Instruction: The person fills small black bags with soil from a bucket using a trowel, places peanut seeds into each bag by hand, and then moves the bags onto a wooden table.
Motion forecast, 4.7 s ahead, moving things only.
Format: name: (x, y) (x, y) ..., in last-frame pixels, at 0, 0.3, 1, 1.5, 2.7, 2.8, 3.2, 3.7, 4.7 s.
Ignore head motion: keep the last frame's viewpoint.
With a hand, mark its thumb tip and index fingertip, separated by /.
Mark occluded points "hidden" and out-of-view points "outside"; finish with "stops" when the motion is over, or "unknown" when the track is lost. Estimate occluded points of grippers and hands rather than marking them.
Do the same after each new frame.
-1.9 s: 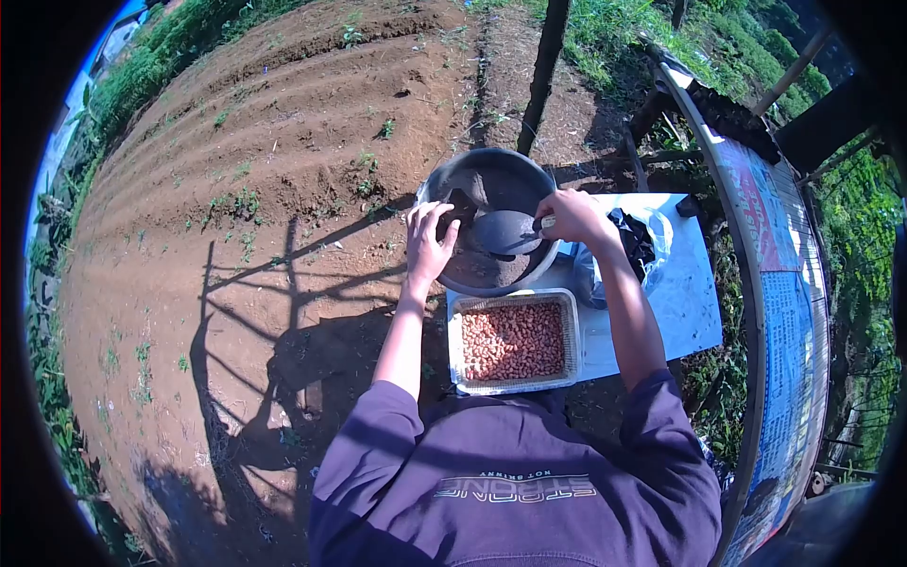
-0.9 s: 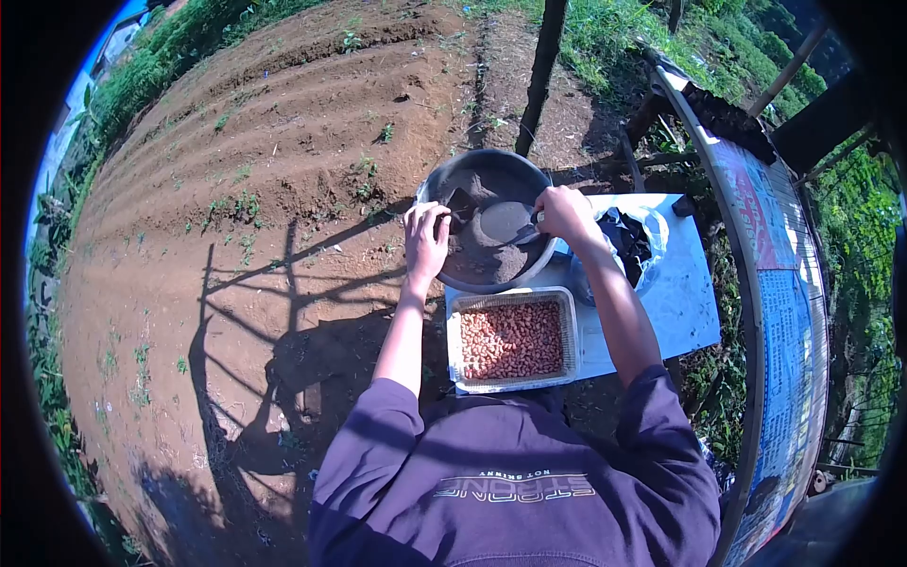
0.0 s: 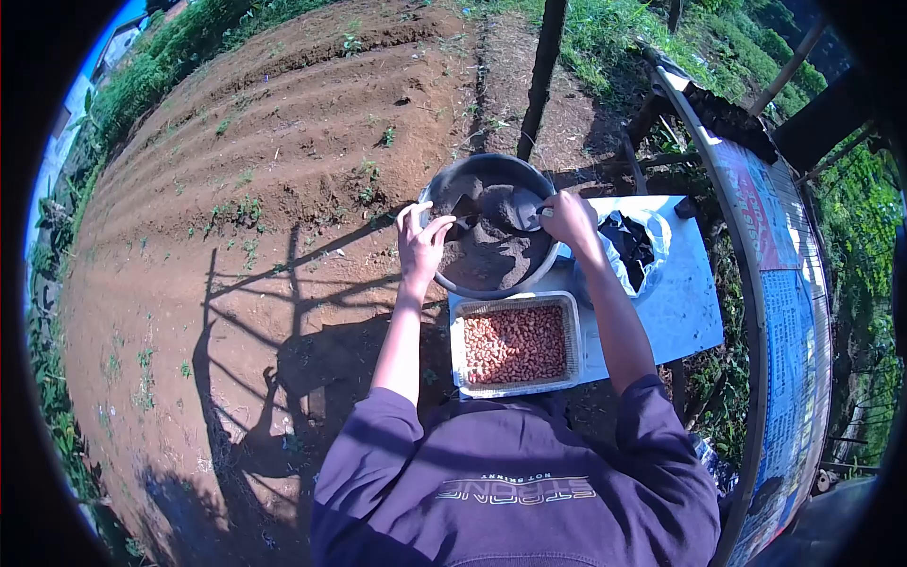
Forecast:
gray trowel: (520, 210) (524, 200) (513, 215) (502, 209) (522, 223) (521, 222) (523, 206) (509, 210) (520, 190)
right hand: (538, 220)/(543, 204) (553, 212)/(555, 197) (545, 211)/(544, 197) (523, 199)/(528, 189) (537, 228)/(543, 216) (542, 227)/(546, 215) (552, 215)/(554, 199) (535, 208)/(537, 195) (541, 188)/(551, 184)

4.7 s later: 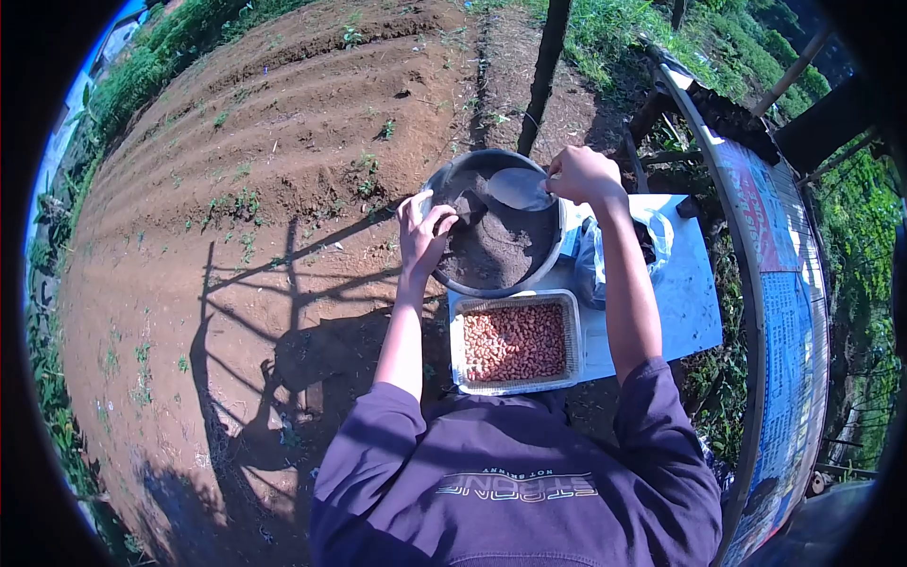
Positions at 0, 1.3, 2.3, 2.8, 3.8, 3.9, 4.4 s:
gray trowel: (524, 189) (521, 217) (521, 217) (521, 217) (510, 212) (511, 205) (503, 217)
left hand: (453, 218)/(451, 211) (440, 222)/(434, 217) (438, 213)/(431, 218) (442, 219)/(426, 215) (446, 232)/(444, 225) stops
right hand: (545, 186)/(556, 183) (476, 217)/(481, 218) (473, 216)/(482, 217) (470, 220)/(481, 223) (525, 220)/(526, 215) (535, 211)/(536, 212) (511, 217)/(517, 215)

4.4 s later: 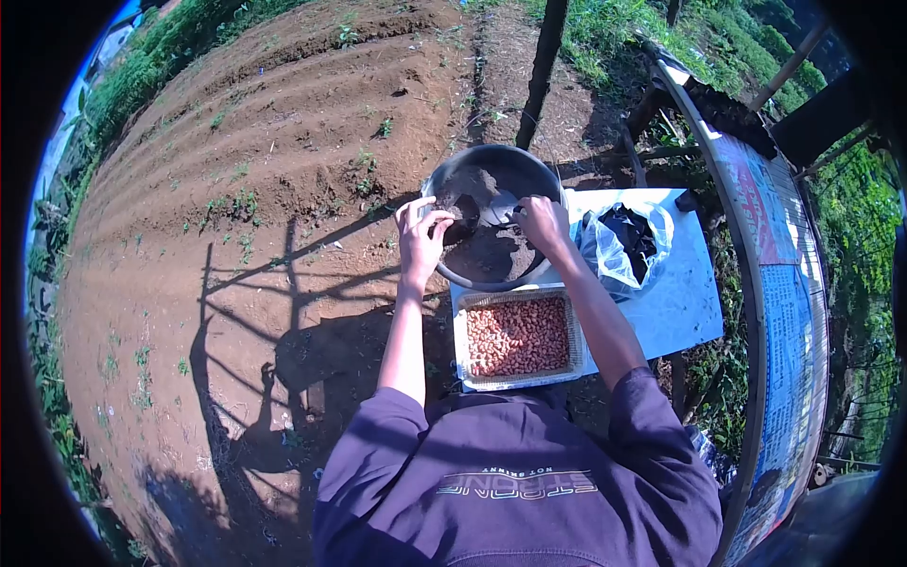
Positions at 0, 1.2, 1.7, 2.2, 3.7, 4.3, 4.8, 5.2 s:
gray trowel: (506, 211) (511, 200) (511, 208) (503, 212) (526, 216) (526, 216) (526, 216) (510, 212)
left hand: (450, 222)/(448, 216) (442, 215)/(442, 206) (447, 218)/(446, 211) (448, 221)/(448, 214) (446, 214)/(437, 222) (435, 219)/(428, 225) (434, 219)/(426, 225) (449, 219)/(429, 206)
right hand: (513, 211)/(520, 209) (546, 201)/(546, 181) (543, 202)/(538, 182) (534, 198)/(530, 190) (482, 211)/(490, 213) (474, 214)/(481, 213) (470, 215)/(480, 216) (528, 222)/(533, 221)

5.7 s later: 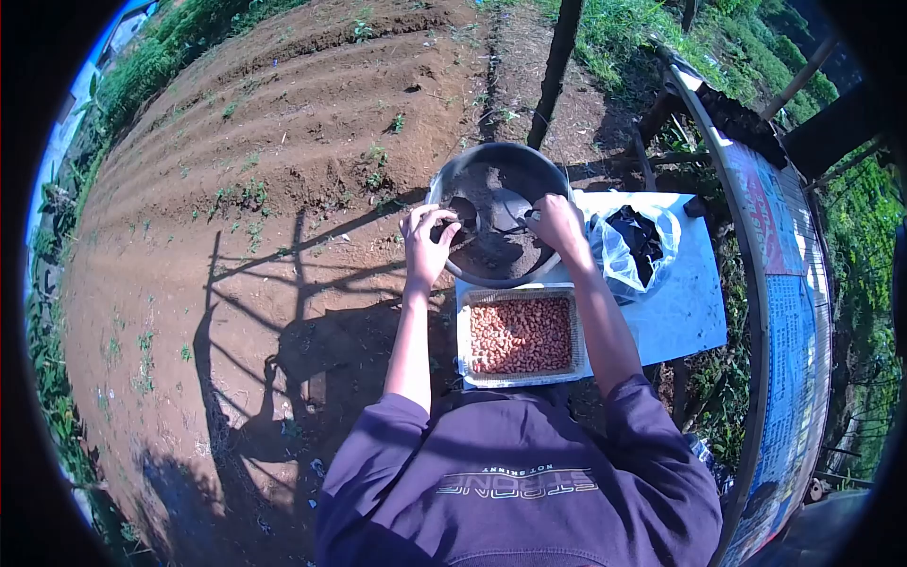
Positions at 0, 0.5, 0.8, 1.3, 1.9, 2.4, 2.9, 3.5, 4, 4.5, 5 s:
gray trowel: (514, 210) (510, 190) (504, 198) (498, 202) (498, 199) (504, 204) stops
small black planting bag: (462, 217) (458, 218) (456, 225) (457, 229) (457, 225) (458, 216) (461, 219) (469, 217) (468, 223) (471, 223) (480, 225)
left hand: (459, 227)/(448, 214) (454, 223)/(438, 209) (450, 223)/(442, 215) (454, 224)/(445, 218) (450, 223)/(443, 218) (441, 211)/(429, 218) (440, 216)/(434, 220) (450, 216)/(446, 218) (447, 218)/(442, 222) (454, 221)/(449, 223) (460, 224)/(456, 226)
right hand: (526, 220)/(538, 215) (544, 202)/(547, 185) (539, 203)/(540, 184) (532, 209)/(530, 190) (532, 208)/(533, 186) (518, 224)/(529, 217) (474, 212)/(489, 218) (489, 214)/(492, 212) (486, 216)/(495, 212) (491, 218)/(497, 216) (498, 224)/(504, 221)

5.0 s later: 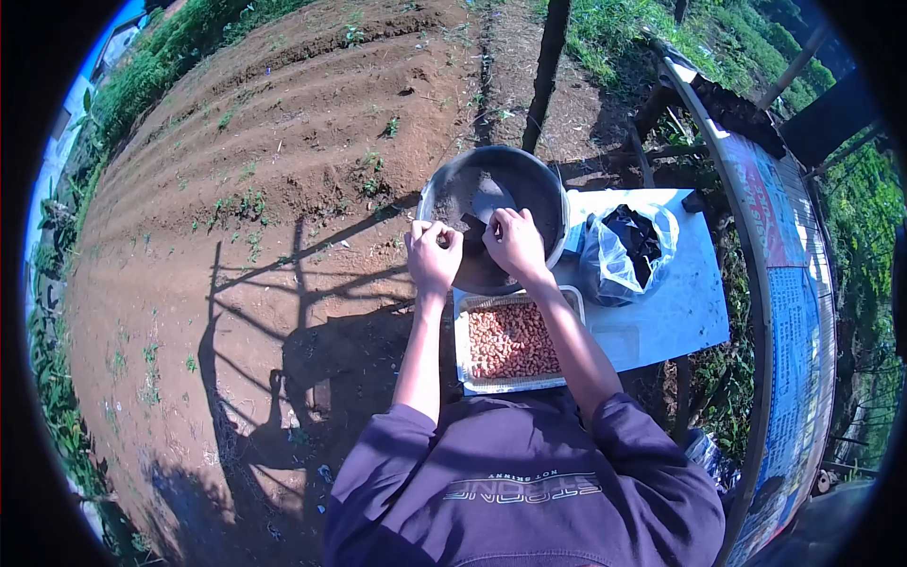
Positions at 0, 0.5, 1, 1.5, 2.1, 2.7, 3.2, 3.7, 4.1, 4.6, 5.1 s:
small black planting bag: (472, 232) (549, 240) (694, 291) (737, 312) (715, 293) (708, 260) (697, 250) stops
left hand: (451, 232)/(447, 234) (530, 242)/(523, 244) (682, 287)/(681, 286) (733, 308)/(727, 309) (709, 290)/(703, 291) (702, 258)/(697, 261) (691, 248)/(685, 251) (697, 246)/(689, 254) (700, 254)/(688, 249) (704, 267)/(700, 262) (720, 285)/(714, 281)
right hand: (489, 231)/(495, 227) (572, 244)/(580, 242) (714, 297)/(717, 297) (750, 318)/(752, 319) (727, 297)/(728, 298) (721, 259)/(721, 261) (711, 248)/(712, 249) (711, 249)/(712, 251) (715, 255)/(719, 251) (725, 269)/(730, 259) (742, 285)/(746, 273)

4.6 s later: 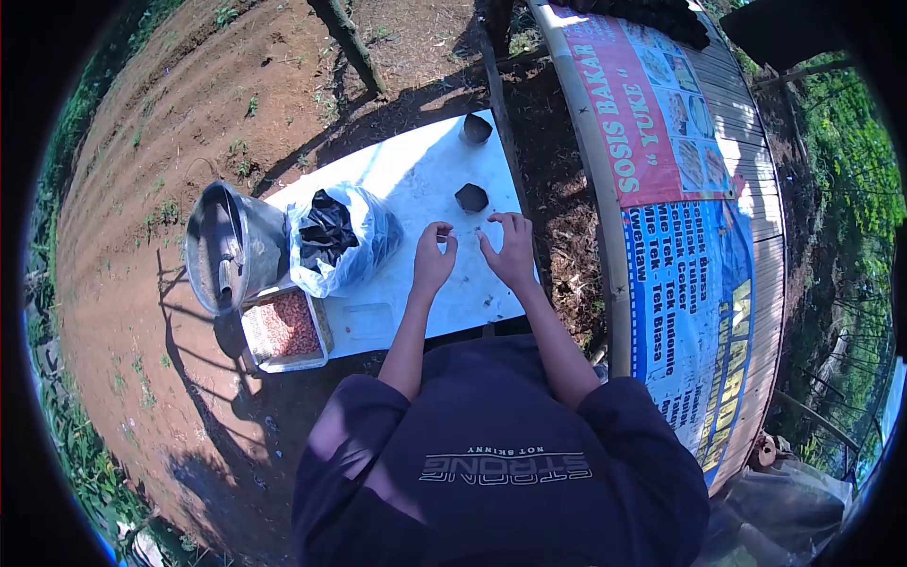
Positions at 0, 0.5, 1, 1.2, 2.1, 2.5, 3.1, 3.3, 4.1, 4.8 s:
left hand: (453, 235)/(448, 227) (451, 269)/(446, 262) (458, 340)/(457, 334) (453, 358)/(454, 353) (284, 372)/(284, 366) (282, 352)/(280, 347) (291, 344)/(286, 336) (290, 343)/(286, 336) stops
right hand: (482, 236)/(493, 220) (486, 269)/(492, 251) (491, 331)/(493, 326) (483, 342)/(485, 336) (323, 366)/(320, 360) (313, 352)/(309, 349) (313, 333)/(313, 329) (313, 333)/(314, 332) (314, 326)/(302, 316) (294, 330)/(293, 325)

